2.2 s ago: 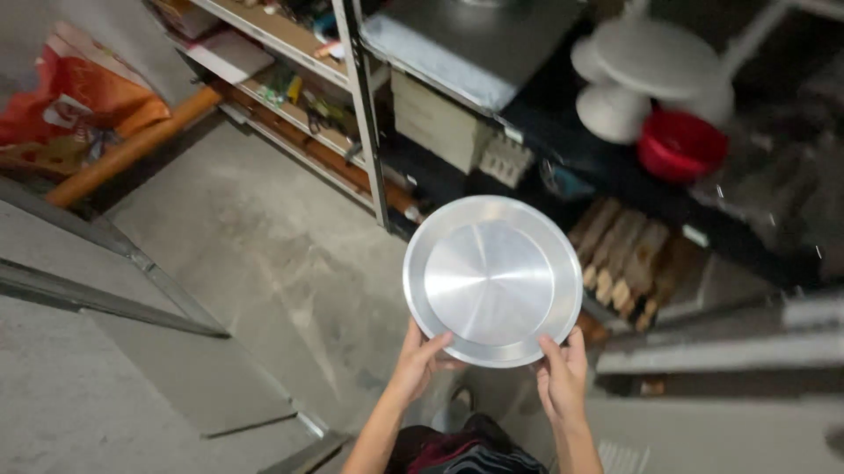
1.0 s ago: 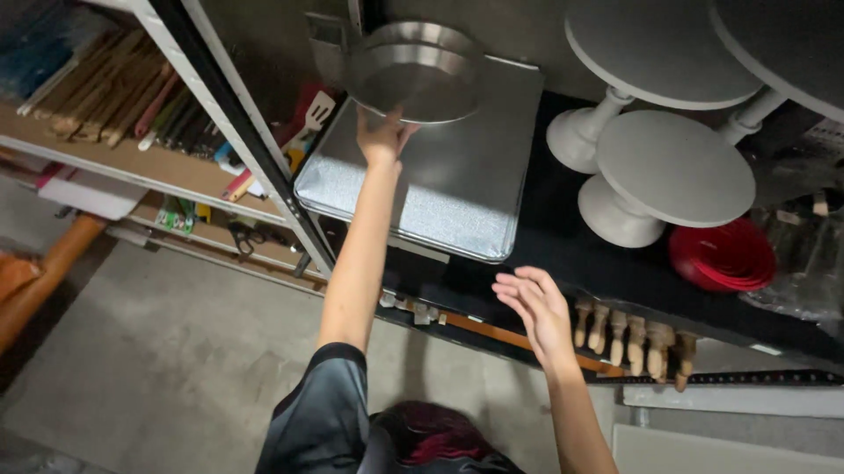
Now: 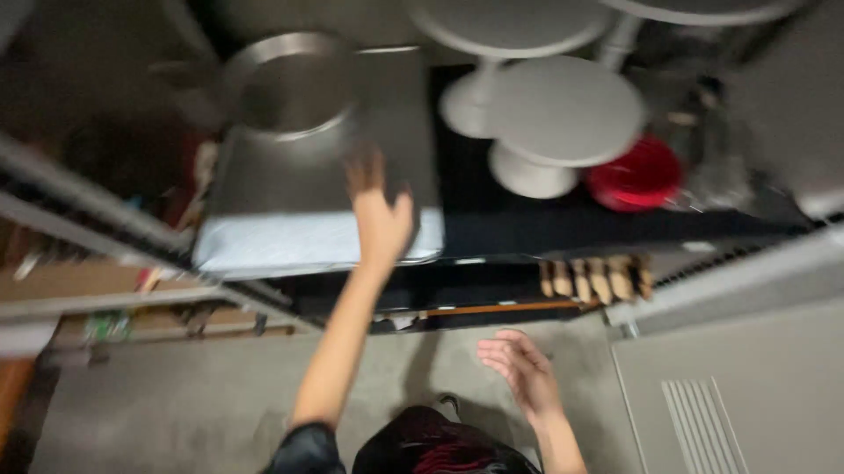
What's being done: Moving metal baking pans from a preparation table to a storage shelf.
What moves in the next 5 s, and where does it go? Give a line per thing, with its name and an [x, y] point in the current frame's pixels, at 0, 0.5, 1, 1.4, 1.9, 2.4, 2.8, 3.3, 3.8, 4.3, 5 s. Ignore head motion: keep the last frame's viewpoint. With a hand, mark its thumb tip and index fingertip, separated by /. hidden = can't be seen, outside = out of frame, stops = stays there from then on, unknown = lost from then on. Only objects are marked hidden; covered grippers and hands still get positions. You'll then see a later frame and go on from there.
left hand: [404, 186]/[378, 151] outside outside outside outside outside outside outside outside outside outside
right hand: [508, 346]/[497, 336] outside outside outside outside outside outside outside unknown

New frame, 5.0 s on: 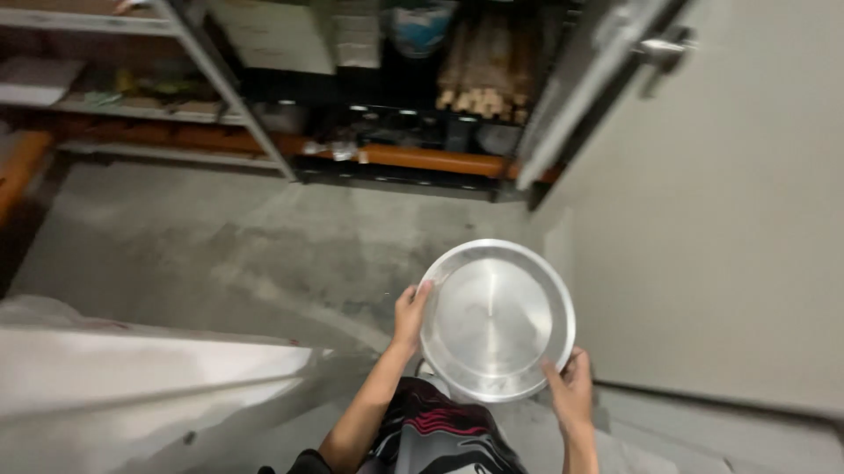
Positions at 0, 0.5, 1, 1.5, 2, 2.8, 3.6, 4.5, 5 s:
round metal pie pan: [496, 320] [400, 212] [334, 55] outside outside outside outside outside outside
left hand: [426, 285]/[432, 288] [355, 232]/[343, 219] [316, 102]/[304, 101] outside outside outside outside outside outside
right hand: [546, 361]/[556, 350] [452, 230]/[457, 225] [383, 72]/[385, 61] outside outside outside outside stops

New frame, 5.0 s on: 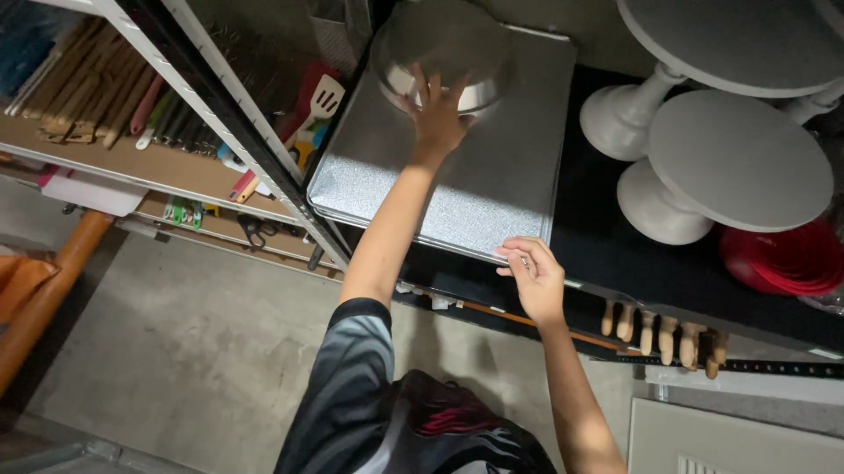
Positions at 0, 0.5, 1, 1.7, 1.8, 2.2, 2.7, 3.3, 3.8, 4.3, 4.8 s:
round metal pie pan: [440, 57] [438, 55] [415, 39] stops
left hand: [472, 122]/[468, 76] [474, 115]/[459, 70] outside/[673, 469] outside outside outside outside outside outside outside outside
right hand: [511, 253]/[505, 245] [516, 257]/[511, 247] outside outside outside outside outside outside outside outside outside

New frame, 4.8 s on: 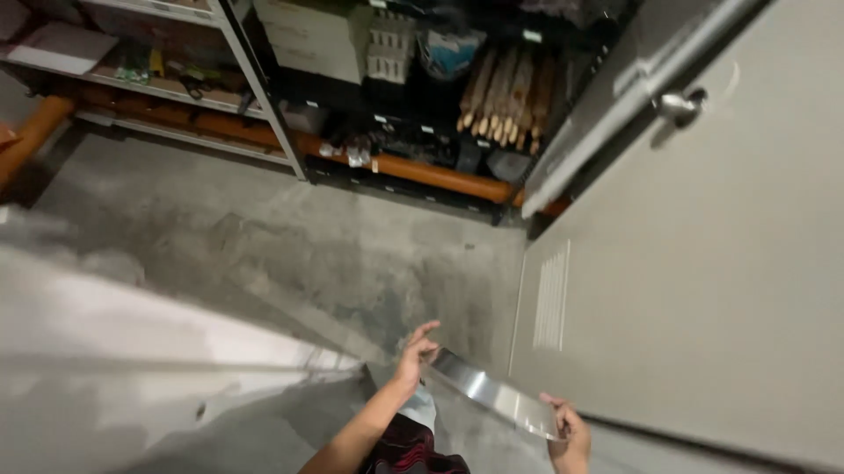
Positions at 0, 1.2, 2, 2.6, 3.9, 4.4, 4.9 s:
round metal pie pan: [494, 392] [359, 129] outside outside outside outside outside
left hand: [430, 343]/[440, 328] [293, 139]/[300, 138] outside outside outside outside outside
right hand: [547, 417]/[558, 424] [409, 91]/[396, 76] outside outside outside outside outside

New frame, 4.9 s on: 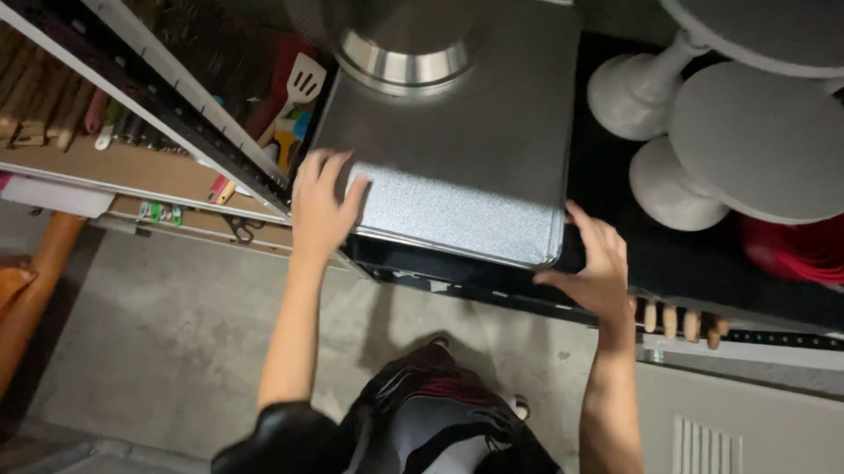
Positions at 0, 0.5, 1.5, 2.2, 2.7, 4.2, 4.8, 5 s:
stack of rectangular metal baking sheets: [446, 134] [443, 140] [449, 139] [453, 133] [518, 127] hidden hidden hidden
left hand: [372, 182]/[353, 153] [339, 198]/[346, 191] [352, 166]/[321, 164] [362, 166]/[313, 150] [468, 218]/[475, 212] outside outside outside
right hand: [538, 270]/[570, 207] [516, 273]/[542, 222] [544, 222]/[563, 201] [542, 200]/[575, 180] [613, 305]/[624, 286] outside outside outside

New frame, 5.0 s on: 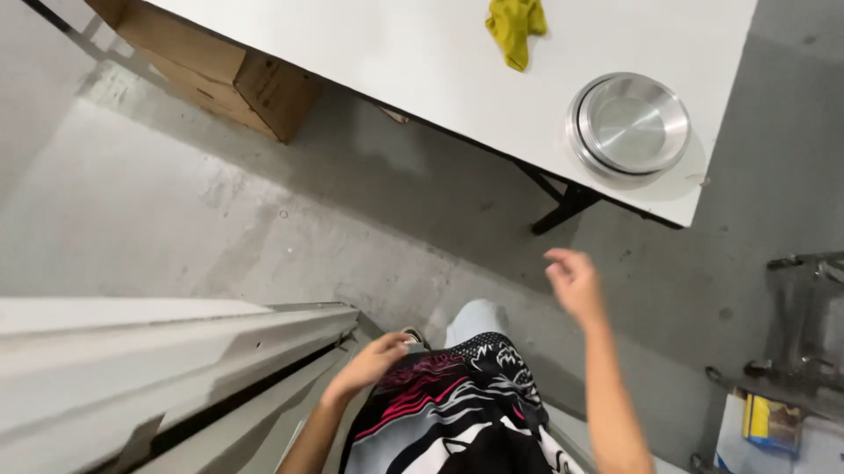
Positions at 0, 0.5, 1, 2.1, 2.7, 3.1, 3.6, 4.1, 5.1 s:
smaller round metal pie pan: [633, 124] [638, 125] [625, 132] [674, 50] [670, 42] [670, 42] [670, 42] [670, 42] hidden
round metal pie pan: [575, 134] [575, 134] [640, 128] [637, 121] [623, 135] [583, 126] [563, 120] [544, 129] outside
left hand: [403, 349]/[409, 339] [593, 182]/[594, 177] [605, 151]/[579, 147] [596, 151]/[575, 145] [589, 153]/[573, 152] [544, 138]/[528, 130] [526, 135]/[513, 132] [508, 158]/[495, 157] outside
right hand: [552, 268]/[551, 257] [676, 119]/[689, 99] [648, 116]/[671, 96] [693, 75]/[719, 73] [669, 106]/[670, 108] [631, 129]/[635, 110] [615, 118]/[615, 104] [592, 112]/[597, 93] [383, 470]/[361, 467]

